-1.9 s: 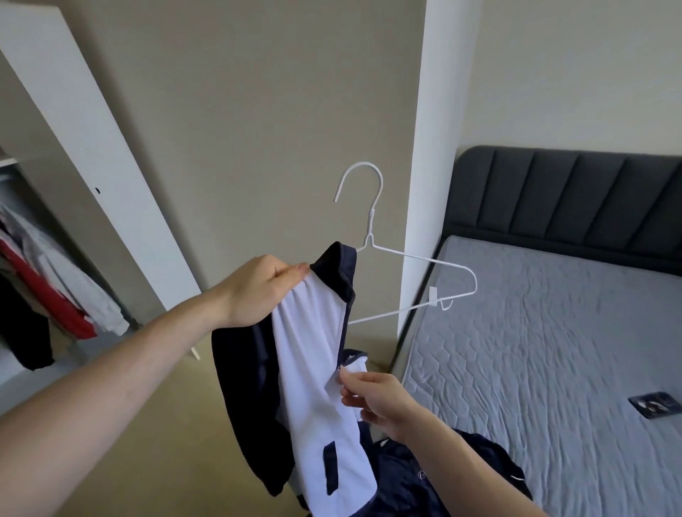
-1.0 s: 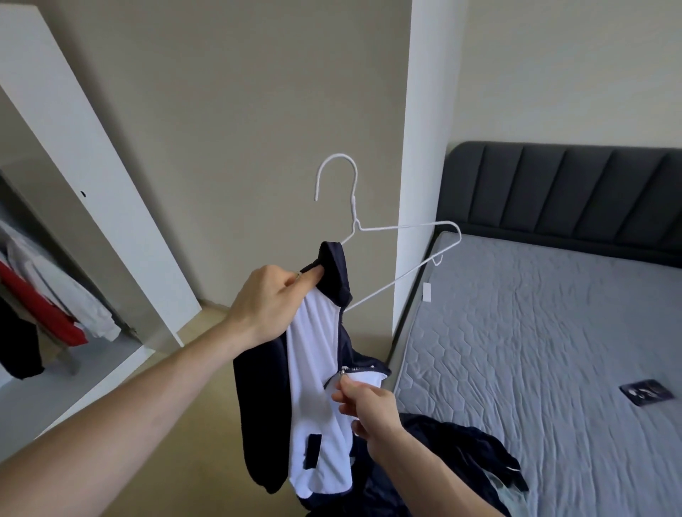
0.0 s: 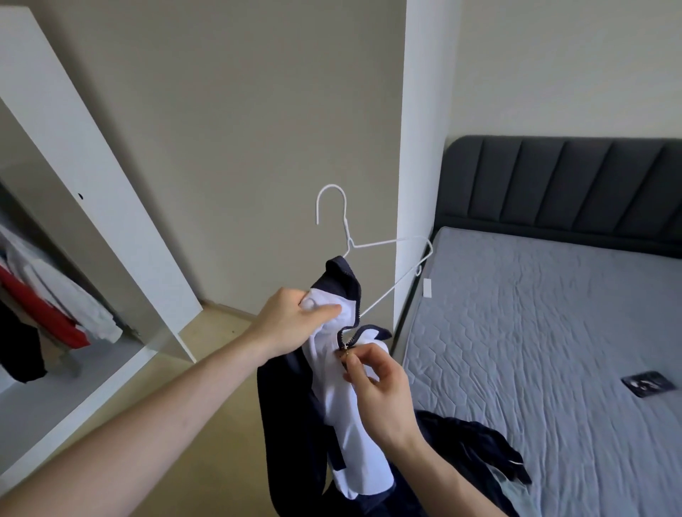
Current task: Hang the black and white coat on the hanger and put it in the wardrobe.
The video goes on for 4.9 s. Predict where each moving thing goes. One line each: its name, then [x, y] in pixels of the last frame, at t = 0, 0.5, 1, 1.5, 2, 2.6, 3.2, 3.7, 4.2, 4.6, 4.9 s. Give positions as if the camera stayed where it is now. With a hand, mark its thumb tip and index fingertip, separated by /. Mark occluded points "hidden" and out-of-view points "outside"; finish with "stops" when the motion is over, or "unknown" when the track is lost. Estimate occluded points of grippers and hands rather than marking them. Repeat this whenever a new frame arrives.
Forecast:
black and white zip coat: [330, 394] [334, 392] [324, 387] [312, 391] [326, 381] [326, 372] [331, 371] [337, 376] [340, 389] [352, 383] [375, 414]
white wire hanger: [351, 250] [339, 238] [336, 232] [305, 255] [298, 269] [286, 247] [286, 244] [304, 265] [350, 261] [383, 288] [397, 332]
left hand: [339, 306]/[312, 326] [325, 303]/[343, 296] [313, 300]/[327, 302] [272, 298]/[234, 316] [244, 293]/[202, 316] [226, 269]/[193, 296] [232, 271]/[197, 298] [245, 287]/[210, 312] [292, 270]/[256, 290] [331, 374]/[321, 361] [366, 430]/[364, 430]
right hand: [350, 354]/[340, 360] [345, 375]/[339, 388] [394, 358]/[387, 400] [415, 350]/[414, 352] [442, 295]/[448, 299] [446, 269]/[447, 272] [452, 282]/[452, 283] [448, 267]/[454, 272] [380, 269]/[400, 292] [408, 314]/[415, 336] [416, 364]/[419, 384]

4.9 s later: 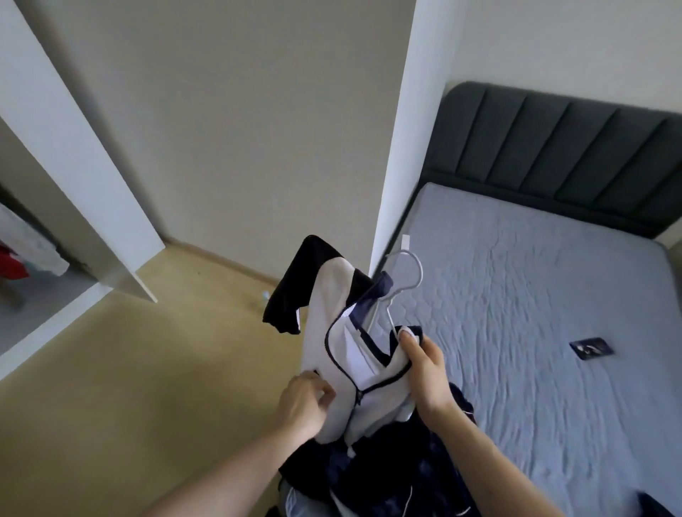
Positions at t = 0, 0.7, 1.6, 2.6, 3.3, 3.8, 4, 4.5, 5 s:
black and white zip coat: [346, 378] [381, 431] [385, 430] [382, 427] [380, 428] [382, 439] [385, 433] [357, 404] [206, 372]
white wire hanger: [387, 302] [433, 399] [418, 380] [418, 380] [418, 380] [418, 380] [429, 375] [354, 322] [146, 302]
left hand: [335, 391]/[332, 390] [373, 461]/[371, 447] [344, 439]/[347, 430] [367, 439]/[358, 443] [352, 442]/[348, 446] [350, 446]/[344, 450] [344, 447]/[341, 442] [308, 396]/[305, 369] [154, 343]/[140, 351]
right hand: [399, 332]/[399, 354] [448, 434]/[444, 449] [395, 440]/[401, 441] [381, 447]/[391, 445] [414, 439]/[412, 445] [440, 435]/[457, 452] [444, 441]/[448, 449] [381, 402]/[377, 398] [244, 340]/[229, 335]

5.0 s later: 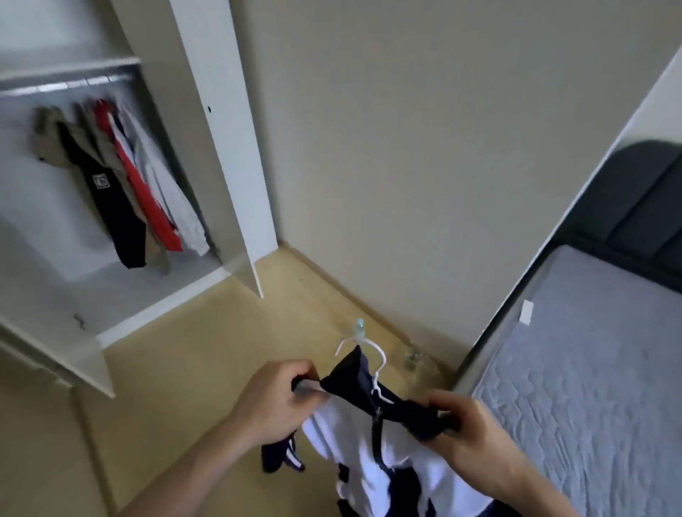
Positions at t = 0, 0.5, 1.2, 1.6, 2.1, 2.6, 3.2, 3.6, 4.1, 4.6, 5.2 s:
black and white zip coat: [373, 448] [138, 333] [82, 175] [68, 151] [37, 140] [44, 140] [39, 136] [26, 142] [34, 152] [60, 165] [31, 149]
white wire hanger: [376, 384] [153, 264] [88, 139] [54, 107] [25, 101] [18, 98] [10, 98] [1, 101] [16, 112] [29, 121] hidden
white wire hanger: hidden hidden hidden hidden hidden hidden [17, 137] [12, 143] outside outside outside
left hand: [321, 390]/[307, 393] [109, 293]/[97, 300] [34, 164]/[29, 151] outside outside [12, 154]/[1, 154] [21, 146]/[9, 148] [16, 161]/[14, 161] [3, 160]/[3, 162] [4, 153]/[6, 157] [8, 153]/[12, 157]
right hand: [424, 430]/[405, 415] [232, 303]/[251, 313] [141, 162]/[151, 170] [115, 154]/[113, 152] [67, 144]/[61, 144] [57, 137]/[52, 139] [57, 137]/[55, 135] [42, 136]/[37, 133] [42, 120]/[39, 124] [65, 143]/[72, 150] [49, 117]/[48, 122]

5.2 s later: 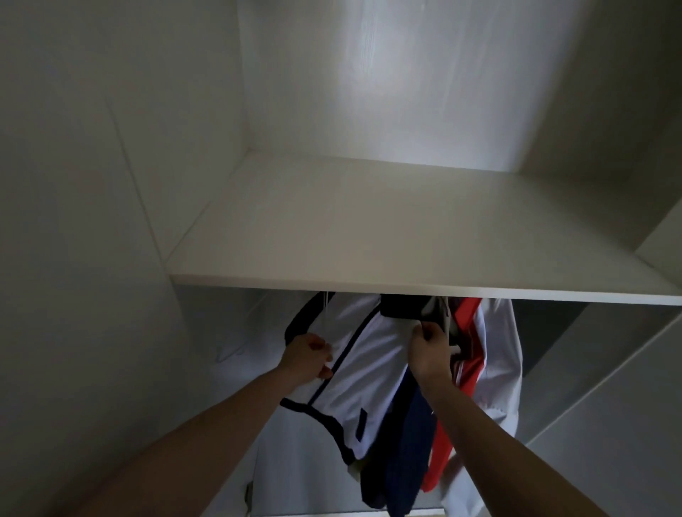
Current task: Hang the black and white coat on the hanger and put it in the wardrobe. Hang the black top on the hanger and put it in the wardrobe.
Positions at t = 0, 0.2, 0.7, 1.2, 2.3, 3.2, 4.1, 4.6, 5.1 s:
black and white zip coat: [368, 384] [367, 385] [376, 382] [375, 383] [372, 368] stops
white wire hanger: [325, 314] [330, 315] [334, 317] [352, 332] [382, 356] [396, 334] [378, 357] [414, 401] outside
white wire hanger: [245, 325] [245, 325] [245, 325] [288, 339] [307, 354] [295, 329] [287, 312] [315, 328] hidden
left hand: [327, 348]/[327, 354] [329, 348]/[329, 356] [333, 342]/[333, 349] [346, 391]/[344, 401] [344, 422]/[348, 432] [270, 294]/[266, 302] [259, 314]/[261, 315] [309, 379]/[290, 354] outside/[434, 472]
right hand: [421, 325]/[412, 328] [409, 315]/[403, 317] [405, 322]/[403, 328] [403, 373]/[408, 354] [348, 386]/[355, 393] [380, 373]/[371, 368] [381, 400]/[371, 407] [441, 455]/[428, 465] outside

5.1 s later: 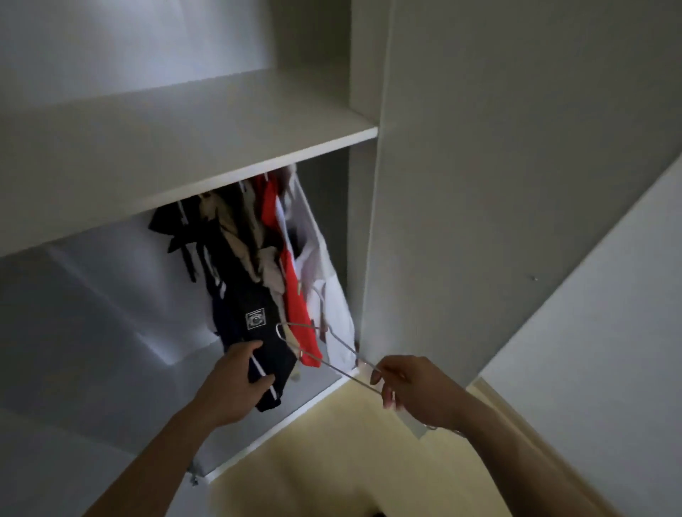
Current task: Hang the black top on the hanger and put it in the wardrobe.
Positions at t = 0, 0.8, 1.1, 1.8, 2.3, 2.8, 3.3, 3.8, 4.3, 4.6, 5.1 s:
white wire hanger: [325, 339] outside hidden hidden hidden hidden hidden hidden hidden hidden hidden
left hand: [271, 377]/[260, 344] outside outside unknown
right hand: [387, 371]/[376, 388] outside unknown

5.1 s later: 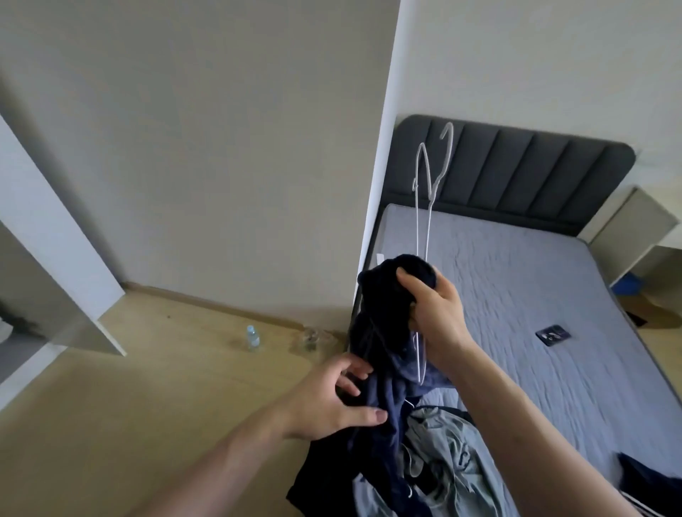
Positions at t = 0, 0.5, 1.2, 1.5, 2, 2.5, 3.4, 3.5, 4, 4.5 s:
white wire hanger: [428, 208] [425, 175] [400, 329] [353, 290] [276, 343] [294, 292] [355, 307] [340, 299] [278, 302] [241, 314]
dark velvet top: [384, 362] [346, 359] [293, 383] [260, 412] [273, 462] [311, 429] [240, 404] [219, 404] [173, 387] [210, 379]
left hand: [382, 414]/[370, 375] [294, 468]/[272, 451] [261, 301]/[266, 300] [294, 360]/[303, 352] [239, 378]/[254, 380] [248, 395]/[239, 397] [200, 290]/[205, 302] [199, 294]/[205, 305] [169, 285]/[170, 298] [189, 264]/[187, 280]
right hand: [397, 269]/[395, 267] [381, 243]/[384, 254] [373, 386]/[395, 374] [332, 321]/[345, 349] [284, 428]/[300, 406] [311, 392]/[296, 376] [370, 378]/[379, 386] [354, 354]/[359, 369] [324, 326]/[314, 346] [289, 333]/[287, 354]

